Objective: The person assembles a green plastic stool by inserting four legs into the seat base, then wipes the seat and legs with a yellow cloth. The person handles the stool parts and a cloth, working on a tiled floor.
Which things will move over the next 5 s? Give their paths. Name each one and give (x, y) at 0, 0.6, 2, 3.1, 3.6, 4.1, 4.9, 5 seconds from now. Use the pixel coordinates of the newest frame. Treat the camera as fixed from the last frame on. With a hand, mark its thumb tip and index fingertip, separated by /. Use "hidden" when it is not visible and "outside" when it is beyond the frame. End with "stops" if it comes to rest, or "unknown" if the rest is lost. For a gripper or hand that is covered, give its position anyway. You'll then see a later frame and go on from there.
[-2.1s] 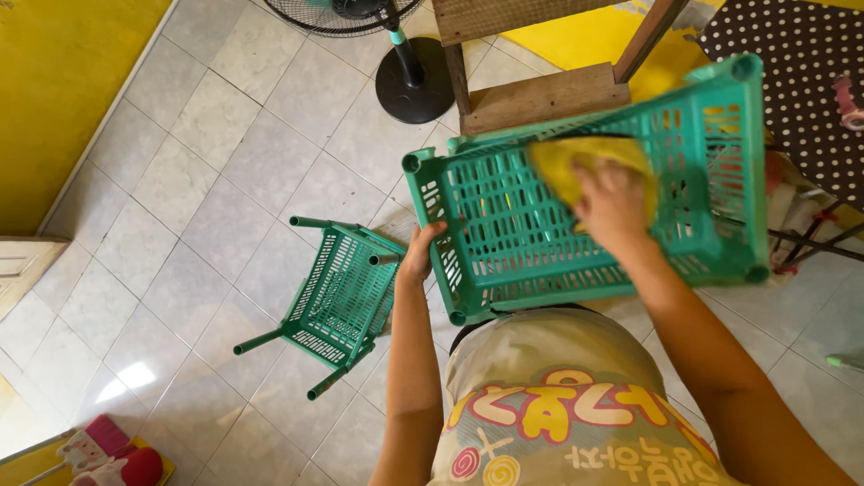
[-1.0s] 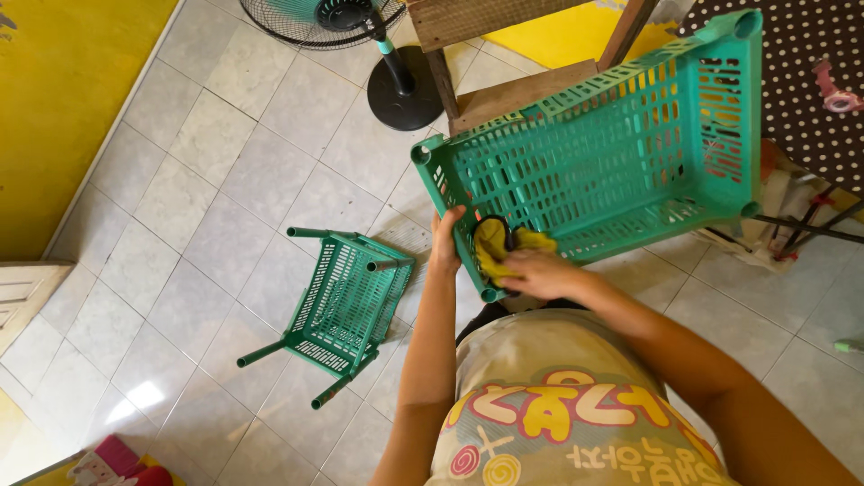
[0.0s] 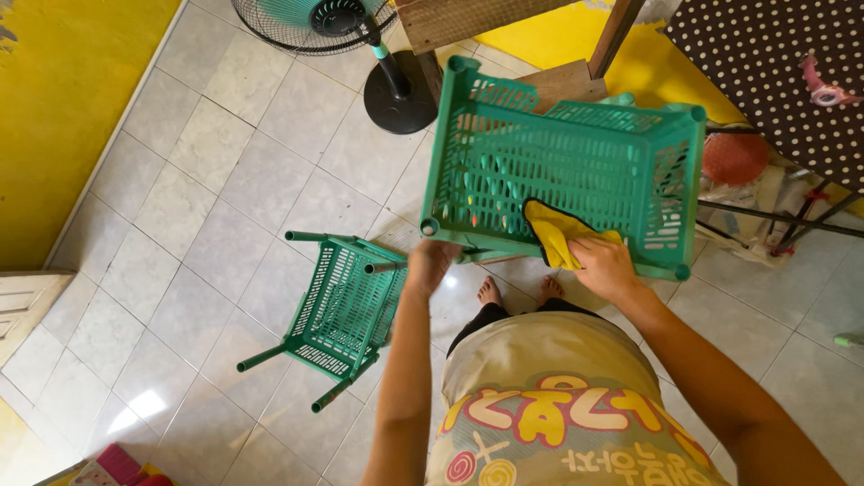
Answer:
green slotted plastic basket: (564, 175) (538, 180) (560, 190) (527, 185) (493, 187) (492, 189) (518, 177) (518, 173)
yellow and grey cloth: (564, 234) (519, 241) (486, 137) (548, 225) (636, 186) (639, 158) (589, 187) (593, 184)
left hand: (450, 239)/(454, 229) (487, 240)/(476, 220) (526, 271)/(495, 229) (496, 262)/(484, 241) (474, 259)/(477, 246) (479, 262)/(477, 248) (496, 273)/(483, 254) (496, 274)/(487, 256)
right hand: (574, 262)/(571, 250) (515, 275)/(524, 248) (478, 151)/(480, 144) (575, 236)/(570, 238) (625, 236)/(631, 219) (638, 178)/(647, 171) (572, 187)/(587, 170) (577, 172)/(595, 158)

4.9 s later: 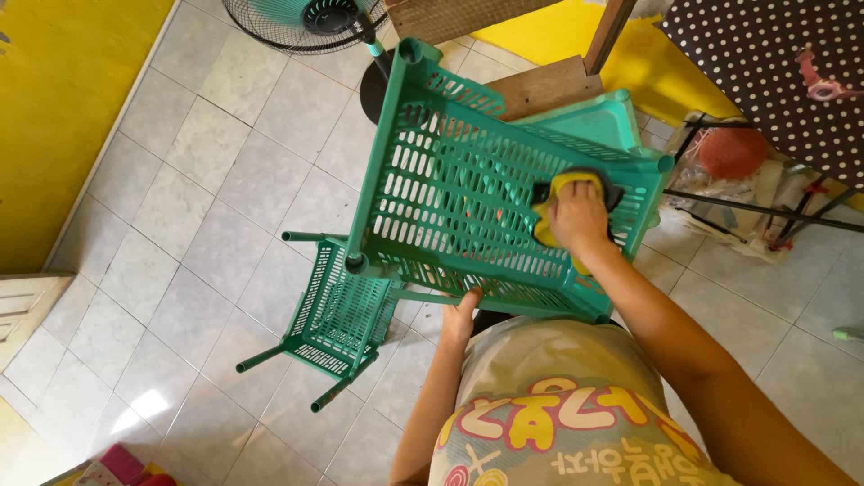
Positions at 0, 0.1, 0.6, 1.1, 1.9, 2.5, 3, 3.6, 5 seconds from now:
green slotted plastic basket: (499, 193) (500, 189) (498, 192) (497, 194) (539, 186) (543, 181) (556, 193) (560, 191) (534, 178)
yellow and grey cloth: (572, 203) (577, 199) (576, 220) (538, 258) (549, 265) (555, 240) (547, 163) (564, 278) (589, 222)
left hand: (477, 291)/(465, 270) (477, 292)/(468, 273) (474, 296)/(468, 275) (473, 292)/(466, 268) (483, 273)/(473, 239) (483, 279)/(476, 241) (492, 284)/(479, 241) (519, 264)/(478, 220) (421, 210)/(441, 224)
right hand: (556, 202)/(570, 185) (561, 187)/(578, 173) (575, 192)/(587, 175) (535, 274)/(549, 254) (529, 271)/(518, 253) (554, 226)/(551, 212) (505, 173)/(515, 153) (526, 300)/(524, 265) (589, 258)/(583, 253)

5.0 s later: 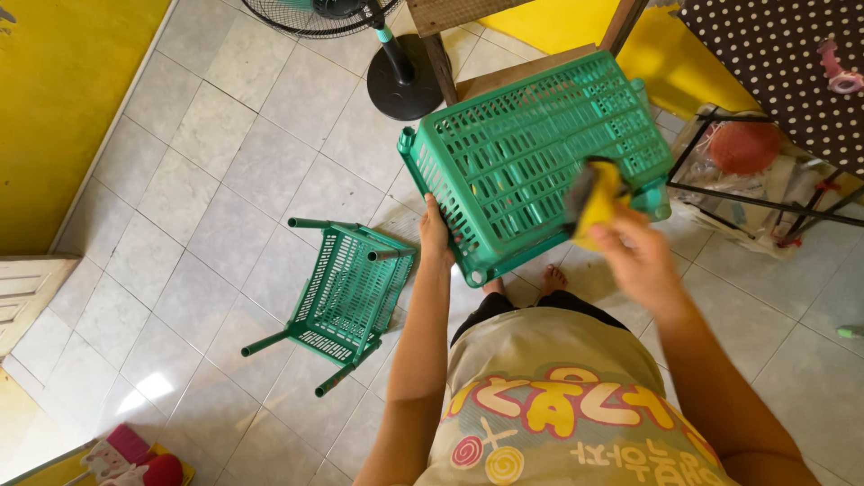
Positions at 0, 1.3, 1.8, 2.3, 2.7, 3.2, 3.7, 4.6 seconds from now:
green slotted plastic basket: (540, 162) (540, 165) (536, 162) (581, 141) (581, 143) (620, 130) (603, 206) (583, 261)
yellow and grey cloth: (594, 200) (544, 198) (550, 184) (564, 176) (578, 171) (612, 183) (602, 215) (607, 271)
left hand: (428, 194)/(447, 208) (455, 188)/(479, 174) (453, 188)/(475, 175) (497, 148)/(522, 162) (493, 141)/(514, 146) (522, 151)/(544, 155) (548, 197)/(567, 203) (549, 241)/(557, 253)
right hand: (594, 235)/(587, 231) (519, 245)/(502, 212) (491, 233)/(474, 193) (559, 186)/(582, 155) (527, 204)/(525, 189) (552, 211)/(552, 194) (596, 197)/(602, 178) (593, 250)/(586, 225)

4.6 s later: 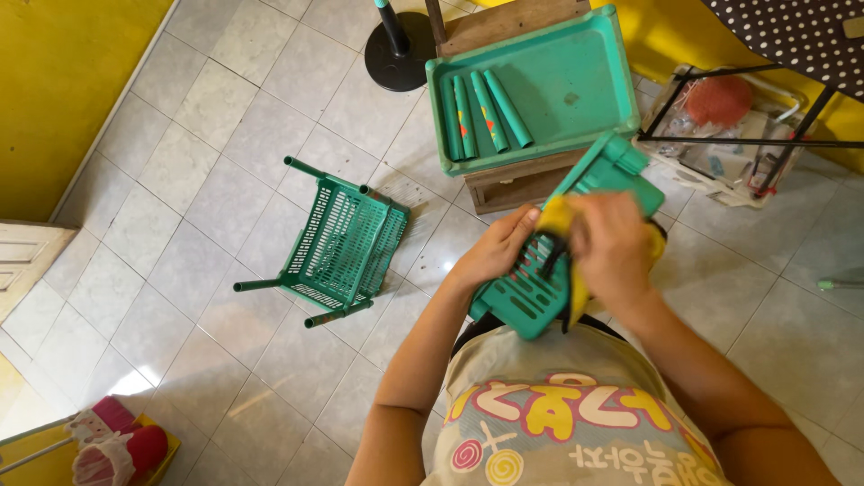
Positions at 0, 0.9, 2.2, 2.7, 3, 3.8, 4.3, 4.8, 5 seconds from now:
green slotted plastic basket: (567, 236) (544, 225) (547, 217) (533, 268) (527, 264) (532, 243) (541, 263) (523, 255) (520, 251)
yellow and grey cloth: (587, 243) (557, 258) (542, 252) (600, 181) (578, 224) (597, 210) (712, 208) (624, 193) (626, 202)
left hand: (534, 216)/(543, 230) (527, 224)/(521, 217) (509, 194)/(531, 202) (513, 259)/(512, 250) (500, 250)/(490, 232) (453, 227)/(449, 246) (397, 241)/(417, 248) (356, 239)/(385, 238) (386, 232)/(385, 224)
right hand: (575, 222)/(568, 197) (571, 266)/(556, 253) (540, 249)/(533, 237) (605, 179)/(590, 174) (553, 191)/(546, 198) (577, 226)/(577, 227) (786, 188)/(757, 177) (671, 167)/(642, 197) (634, 167)/(621, 208)

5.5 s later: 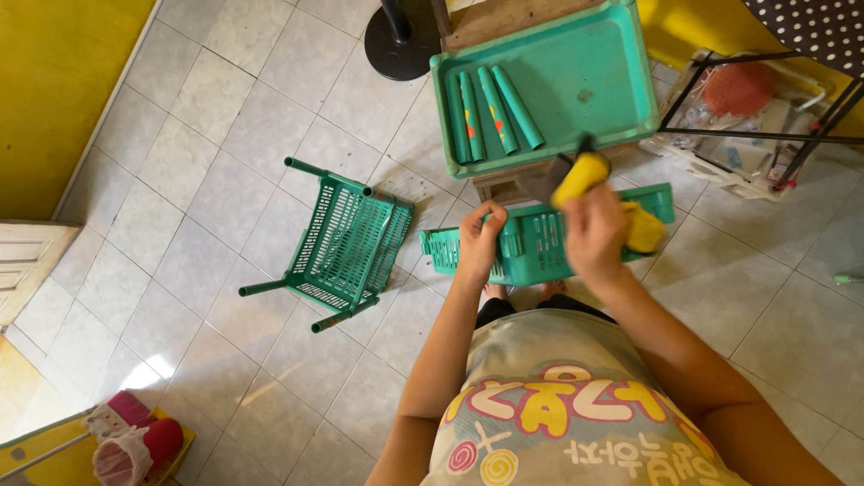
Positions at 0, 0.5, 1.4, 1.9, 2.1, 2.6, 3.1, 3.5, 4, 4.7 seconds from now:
green slotted plastic basket: (540, 240) (534, 228) (532, 212) (526, 207) (516, 222) (523, 224) (526, 233) (519, 252) (512, 268) (491, 261)
yellow and grey cloth: (597, 193) (602, 187) (561, 197) (550, 203) (609, 165) (687, 166) (589, 144) (549, 176) (608, 207) (577, 215)
left hand: (504, 211)/(507, 221) (457, 205)/(465, 226) (444, 213)/(457, 223) (431, 211)/(444, 216) (426, 215)/(443, 222) (407, 228)/(429, 236) (405, 237)/(429, 241) (523, 236)/(511, 214) (532, 221)/(523, 208) (497, 221)/(477, 239)
right hand: (555, 201)/(567, 209) (576, 231)/(580, 231) (521, 261)/(519, 250) (513, 281)/(501, 258) (586, 199)/(587, 191) (751, 164)/(736, 137) (626, 131)/(593, 125) (569, 158)/(562, 171) (559, 225)/(573, 221) (569, 225)/(564, 230)

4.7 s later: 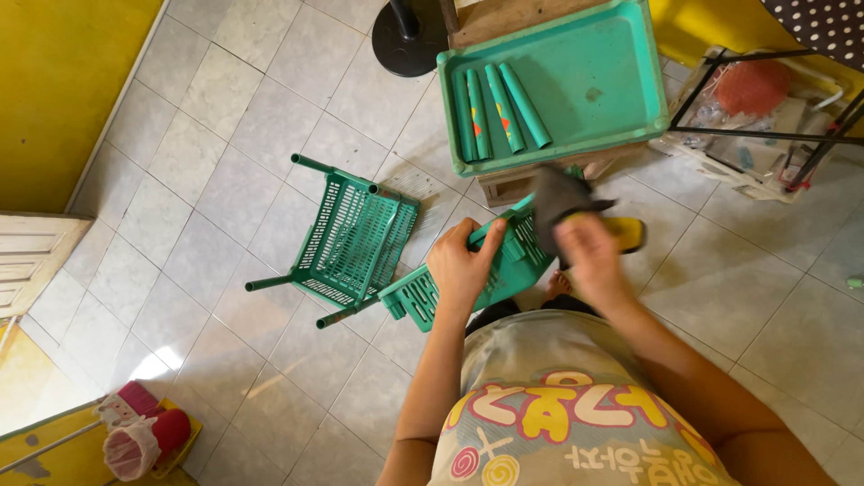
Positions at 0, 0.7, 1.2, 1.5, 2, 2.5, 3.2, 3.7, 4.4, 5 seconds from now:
green slotted plastic basket: (493, 263) (512, 250) (497, 261) (507, 244) (515, 246) (524, 240) (518, 235) (511, 222) (528, 204) (535, 209)
yellow and grey cloth: (581, 219) (565, 220) (578, 210) (691, 192) (591, 230) (585, 228) (584, 207) (638, 186) (588, 222) (551, 218)
left hand: (500, 223)/(479, 240) (439, 219)/(439, 246) (462, 219)/(456, 239) (421, 210)/(424, 240) (435, 218)/(435, 246) (439, 223)/(440, 247) (433, 220)/(434, 244) (420, 213)/(423, 239) (407, 212)/(418, 237) (389, 230)/(423, 240)
right hand: (572, 228)/(568, 233) (533, 245)/(530, 236) (612, 191)/(603, 182) (741, 200)/(717, 175) (544, 238)/(545, 221) (515, 255)/(514, 242) (559, 228)/(556, 221) (672, 183)/(638, 168) (608, 227)/(627, 217) (545, 223)/(554, 199)

